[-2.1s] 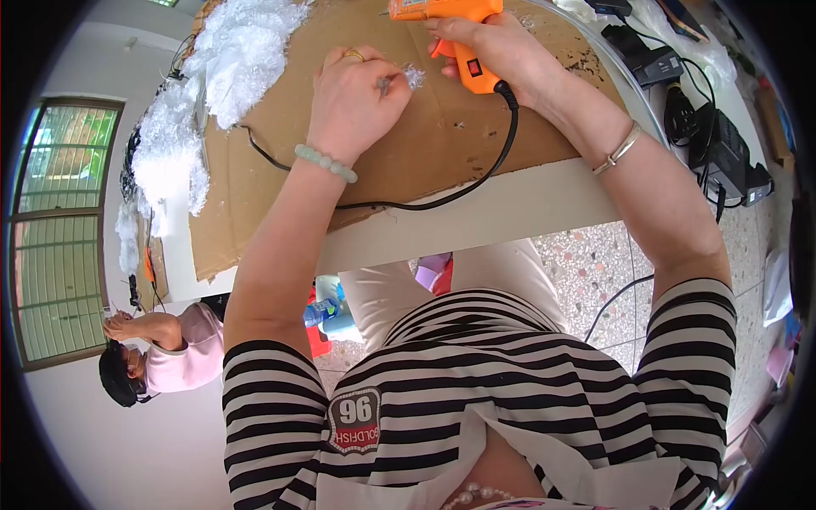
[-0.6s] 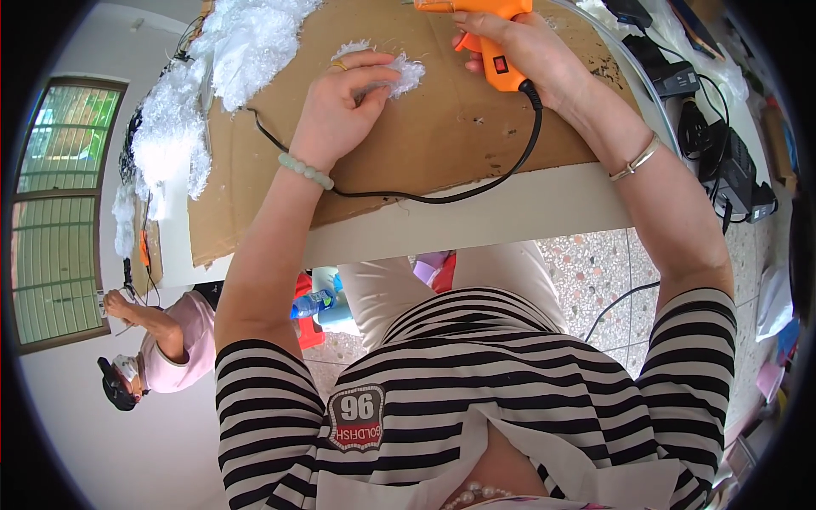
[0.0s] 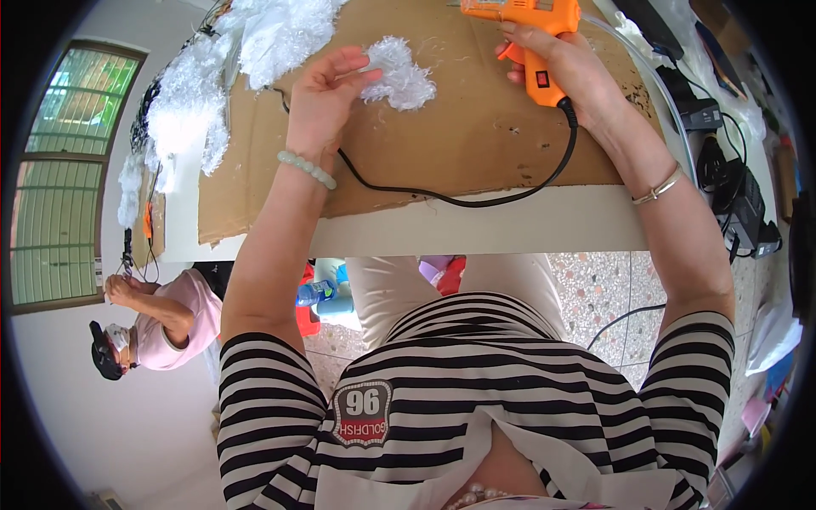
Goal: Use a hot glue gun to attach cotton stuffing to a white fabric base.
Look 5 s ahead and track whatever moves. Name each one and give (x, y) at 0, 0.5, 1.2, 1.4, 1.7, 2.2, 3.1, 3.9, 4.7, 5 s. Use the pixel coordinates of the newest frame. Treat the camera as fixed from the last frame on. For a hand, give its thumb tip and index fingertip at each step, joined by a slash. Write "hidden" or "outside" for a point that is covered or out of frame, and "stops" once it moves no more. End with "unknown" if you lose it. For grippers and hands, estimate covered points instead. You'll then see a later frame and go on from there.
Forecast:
orange hot glue gun: (535, 32) (531, 28) (531, 25) (528, 24) (531, 26) (533, 33) (539, 26) (549, 26) (555, 35) (563, 37)
fluffy white fabric piece: (398, 74) (399, 75) (350, 58) (332, 66) (404, 78) (460, 114) (459, 125) (220, 137) hidden hidden
left hand: (361, 73)/(365, 54) (369, 75)/(382, 48) (333, 53)/(328, 43) (325, 58)/(326, 49) (368, 69)/(373, 53) (378, 105)/(410, 98) (463, 89)/(451, 69) (217, 171)/(215, 151) (157, 177)/(113, 123) unknown
right hand: (512, 27)/(501, 32) (507, 25)/(499, 34) (507, 26)/(497, 30) (508, 26)/(498, 29) (511, 28)/(500, 31) (509, 29)/(499, 35) (520, 22)/(507, 22) (540, 28)/(530, 26) (546, 42)/(531, 42) (548, 43)/(535, 41)

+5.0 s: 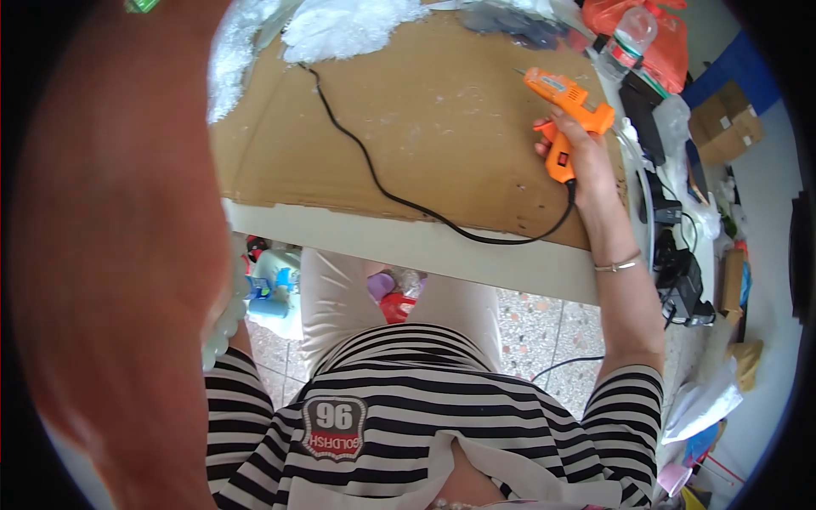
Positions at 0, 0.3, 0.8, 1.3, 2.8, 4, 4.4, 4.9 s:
fluffy white fabric piece: hidden hidden hidden hidden hidden (295, 28) (342, 60) (446, 127)

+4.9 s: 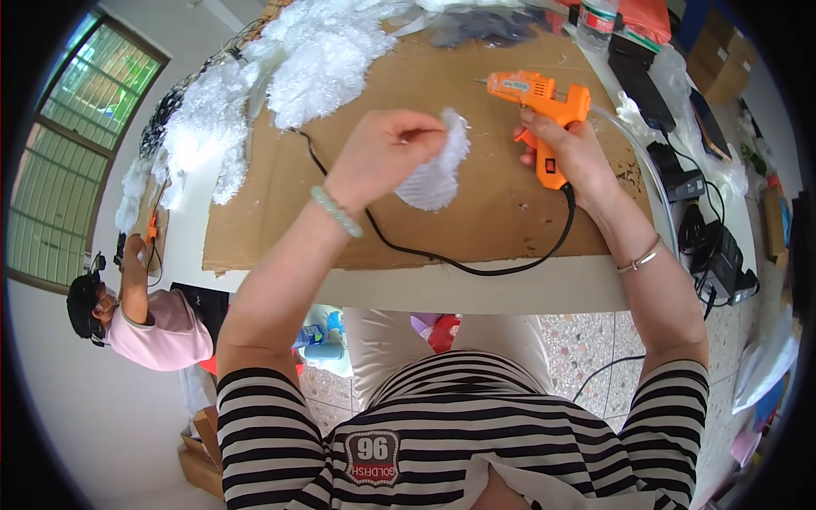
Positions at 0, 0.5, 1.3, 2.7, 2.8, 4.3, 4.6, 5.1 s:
orange hot glue gun: (543, 105) (554, 94) (551, 101) (550, 99) (556, 88) (523, 88) (525, 87) (504, 98)
fluffy white fabric piece: (436, 166) (443, 151) (478, 177) (461, 114) (485, 119) (460, 146) (460, 146) (428, 157)
left hand: (437, 139)/(443, 137) (506, 228)/(524, 191) (505, 140)/(511, 141) (481, 176)/(479, 172) (493, 192)/(493, 188) (417, 132)/(408, 123) (432, 138)/(417, 125) (390, 130)/(390, 115)
right hand: (529, 113)/(519, 114) (540, 105)/(526, 102) (543, 107)/(529, 110) (545, 107)/(528, 103) (554, 100)/(537, 94) (508, 92)/(495, 91) (508, 91)/(496, 93) (492, 105)/(480, 106)

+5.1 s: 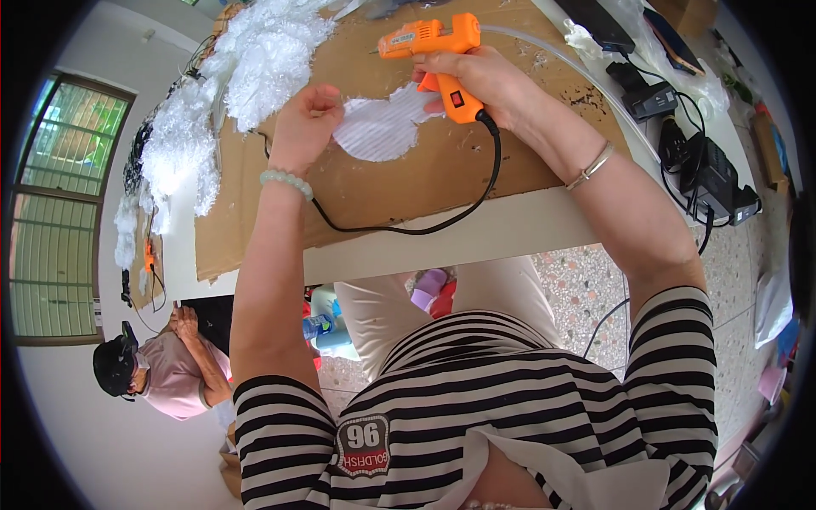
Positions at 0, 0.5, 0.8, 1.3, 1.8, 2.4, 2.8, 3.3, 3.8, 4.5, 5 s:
orange hot glue gun: (436, 48) (476, 11) (474, 14) (454, 34) (452, 35) (452, 38) (451, 41) (447, 39) (447, 43) (451, 49) (459, 46)
fluffy white fabric piece: (383, 125) (428, 96) (431, 95) (416, 108) (389, 111) (386, 117) stops
left hand: (338, 108)/(335, 94) (420, 107)/(422, 96) (429, 105)/(435, 97) (410, 115)/(416, 102) (374, 149)/(369, 133) (278, 64)/(303, 81) (344, 64)/(336, 67) (309, 78)/(305, 81) (304, 75)/(301, 78) (295, 76)/(286, 84) (319, 73)/(306, 80)
right hand: (423, 58)/(416, 62) (454, 20)/(448, 25) (456, 21)/(450, 28) (440, 39)/(433, 47) (437, 45)/(433, 54) (438, 49)/(436, 58) (441, 53)/(434, 56) (429, 57)/(422, 46) (432, 65)/(426, 51) (440, 63)/(437, 60) (444, 60)/(444, 63)

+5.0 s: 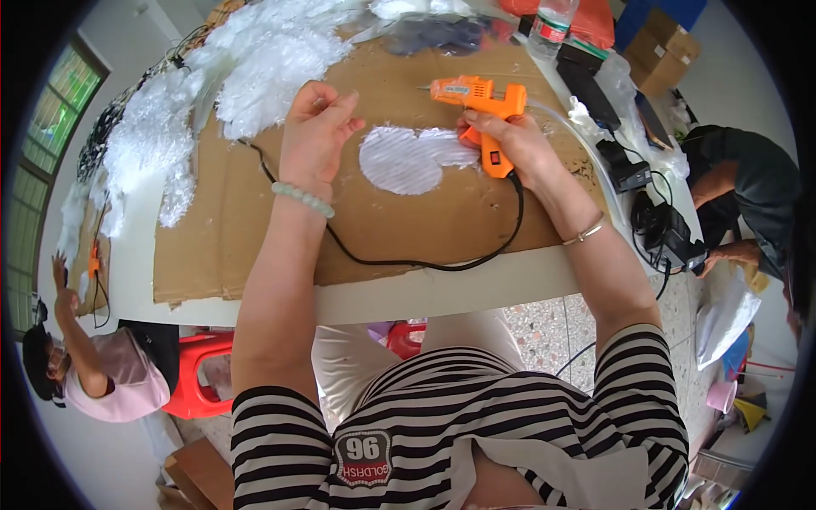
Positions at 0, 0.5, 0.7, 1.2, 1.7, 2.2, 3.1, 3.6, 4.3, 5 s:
orange hot glue gun: (485, 105) (484, 105) (484, 104) (484, 105) (482, 105) (454, 113) (457, 145) stops
left hand: (351, 96)/(335, 100) (346, 90)/(340, 99) (332, 88)/(338, 101) (366, 98)/(364, 99) (363, 98)/(362, 100) (359, 96)/(369, 103) (387, 110)/(398, 105) (391, 115)/(394, 109) (347, 96)/(355, 96) (372, 100)/(373, 98)
right hand: (472, 115)/(465, 118) (473, 115)/(465, 115) (471, 115)/(465, 116) (473, 115)/(466, 113) (469, 118)/(464, 117) (470, 134)/(471, 99) (418, 124)/(419, 111) (418, 122)/(430, 124) (486, 71)/(482, 78) (454, 119)/(440, 122)

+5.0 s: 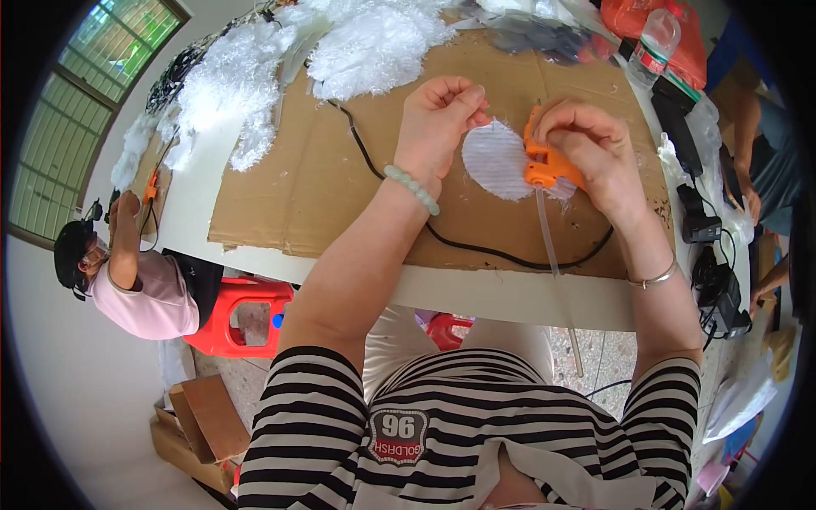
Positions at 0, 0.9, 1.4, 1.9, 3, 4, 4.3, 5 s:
orange hot glue gun: (546, 161) (546, 161) (546, 161) (546, 161) (546, 161) (550, 150) (619, 133) (669, 170)
fluffy white fabric piece: (502, 161) (502, 161) (502, 161) (502, 161) (502, 161) (502, 161) (502, 161) (535, 162)
clear plastic piece: hidden hidden hidden hidden (556, 82) (514, 109) (535, 120) hidden
left hand: (477, 90)/(477, 89) (485, 98)/(485, 93) (479, 100)/(475, 78) (479, 98)/(481, 88) (495, 79)/(509, 105) (489, 129)/(508, 112) (494, 141)/(511, 127) (501, 177)/(521, 170)
right hand: (558, 130)/(545, 130) (565, 34)/(562, 22) (497, 46)/(511, 37) (521, 59)/(531, 50) (578, 99)/(569, 75) (581, 177)/(577, 151) (640, 162)/(637, 136) (668, 167)/(658, 145)

